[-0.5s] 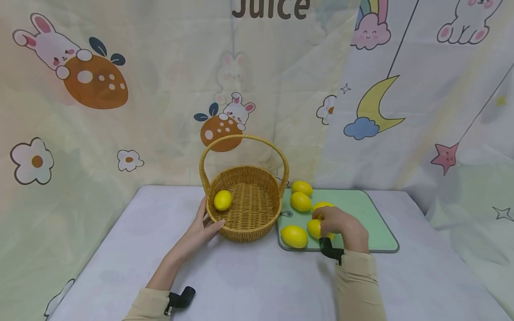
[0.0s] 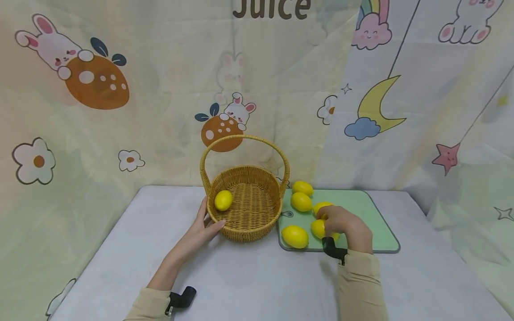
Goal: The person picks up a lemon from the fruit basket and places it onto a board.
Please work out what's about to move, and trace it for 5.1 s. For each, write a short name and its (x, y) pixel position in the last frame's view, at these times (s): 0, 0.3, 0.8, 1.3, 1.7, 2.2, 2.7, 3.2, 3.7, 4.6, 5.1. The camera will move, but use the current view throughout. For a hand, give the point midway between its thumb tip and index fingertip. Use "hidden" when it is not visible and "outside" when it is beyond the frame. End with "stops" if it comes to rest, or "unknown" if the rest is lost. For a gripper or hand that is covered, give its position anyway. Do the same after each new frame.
yellow lemon: (223, 200) (223, 200) (223, 200) (223, 200) (223, 200) (223, 200) (224, 201) (228, 206) (235, 211) (255, 211) (280, 209)
right hand: (326, 228) (325, 225) (305, 208) (269, 203) (244, 206) (222, 207) (220, 211) (227, 211) (234, 210) (255, 215) (281, 213)

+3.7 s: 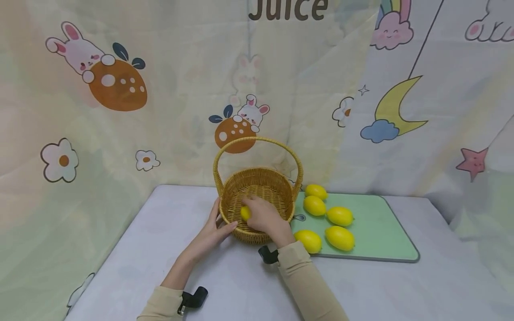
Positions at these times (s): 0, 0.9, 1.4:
yellow lemon: (247, 212) (267, 214) (293, 212)
right hand: (246, 212) (267, 217) (293, 216)

